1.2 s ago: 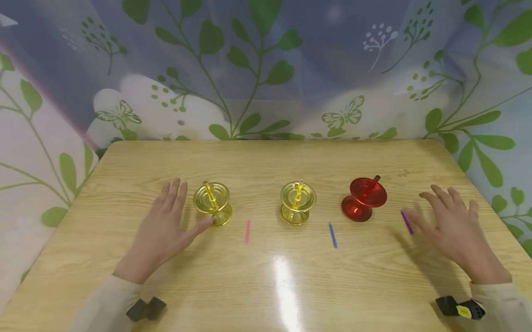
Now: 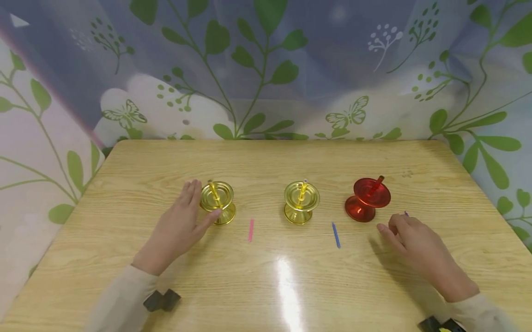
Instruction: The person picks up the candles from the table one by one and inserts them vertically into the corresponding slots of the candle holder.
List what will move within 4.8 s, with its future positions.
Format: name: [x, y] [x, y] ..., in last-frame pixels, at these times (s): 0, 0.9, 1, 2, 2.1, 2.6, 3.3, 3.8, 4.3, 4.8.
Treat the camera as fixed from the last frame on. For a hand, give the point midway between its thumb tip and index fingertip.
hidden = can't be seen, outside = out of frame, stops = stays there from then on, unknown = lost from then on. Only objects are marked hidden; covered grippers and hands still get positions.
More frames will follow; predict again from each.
pink candle: [251, 231] [251, 231] [251, 231] [251, 231] [251, 231] [250, 221] [246, 214] [232, 185] [211, 176] [204, 177]
right hand: [378, 228] [318, 249] [314, 250] [257, 234] [255, 231] [256, 223] [253, 215] [237, 186] [215, 177] [211, 179]

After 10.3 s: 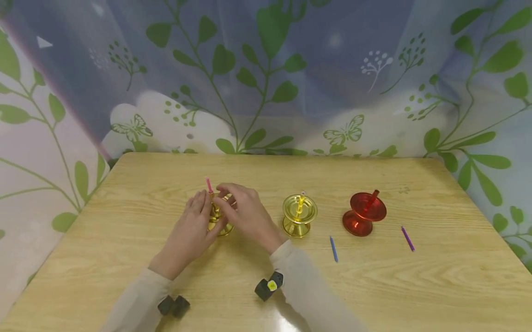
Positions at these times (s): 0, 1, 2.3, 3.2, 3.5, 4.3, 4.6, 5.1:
blue candle: [334, 249] [334, 249] [334, 249] hidden hidden [329, 241] [330, 239] [330, 231]
left hand: [222, 204] [224, 215] [279, 207] [290, 204] stops
right hand: [218, 192] [262, 237] [335, 238] [329, 242] [330, 242] [334, 244] [334, 242] [332, 233]

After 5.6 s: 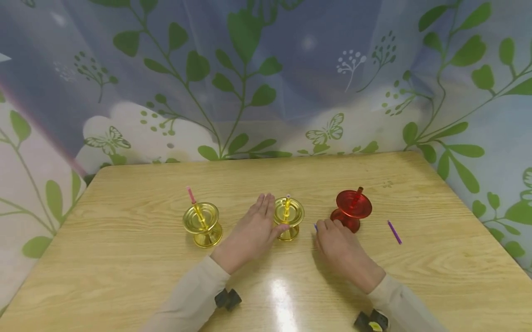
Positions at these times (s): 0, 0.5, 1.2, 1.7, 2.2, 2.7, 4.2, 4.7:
blue candle: [316, 229] [314, 228] [311, 203] [297, 186] [294, 187] [291, 189] stops
right hand: [318, 231] [316, 230] [312, 208] [295, 187] unknown

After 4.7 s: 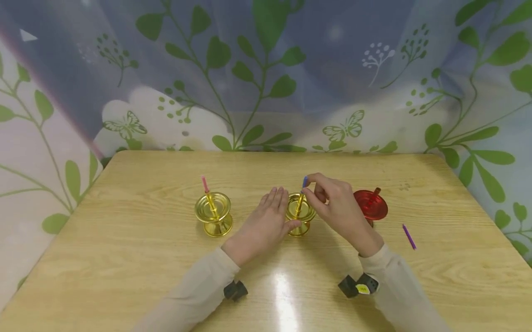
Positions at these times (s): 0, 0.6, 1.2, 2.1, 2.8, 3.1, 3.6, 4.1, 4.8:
right hand: [302, 187] [302, 189] [302, 188] [301, 192] [313, 191] [320, 196] [328, 199] [332, 201] [337, 207]

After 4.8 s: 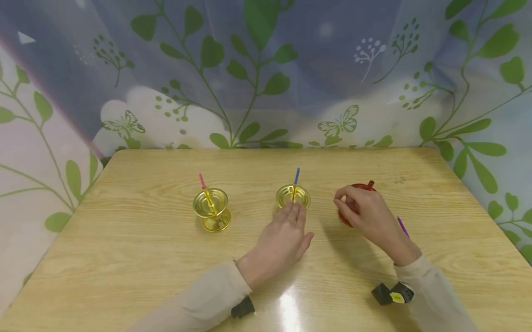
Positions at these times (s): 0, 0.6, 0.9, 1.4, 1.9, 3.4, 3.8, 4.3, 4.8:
left hand: [306, 217] [319, 215] [324, 211] [337, 205] [348, 200] [350, 198] stops
right hand: [332, 201] [340, 206] [345, 210] [361, 217] [376, 220] [395, 230] [397, 229] [401, 233] [402, 230]

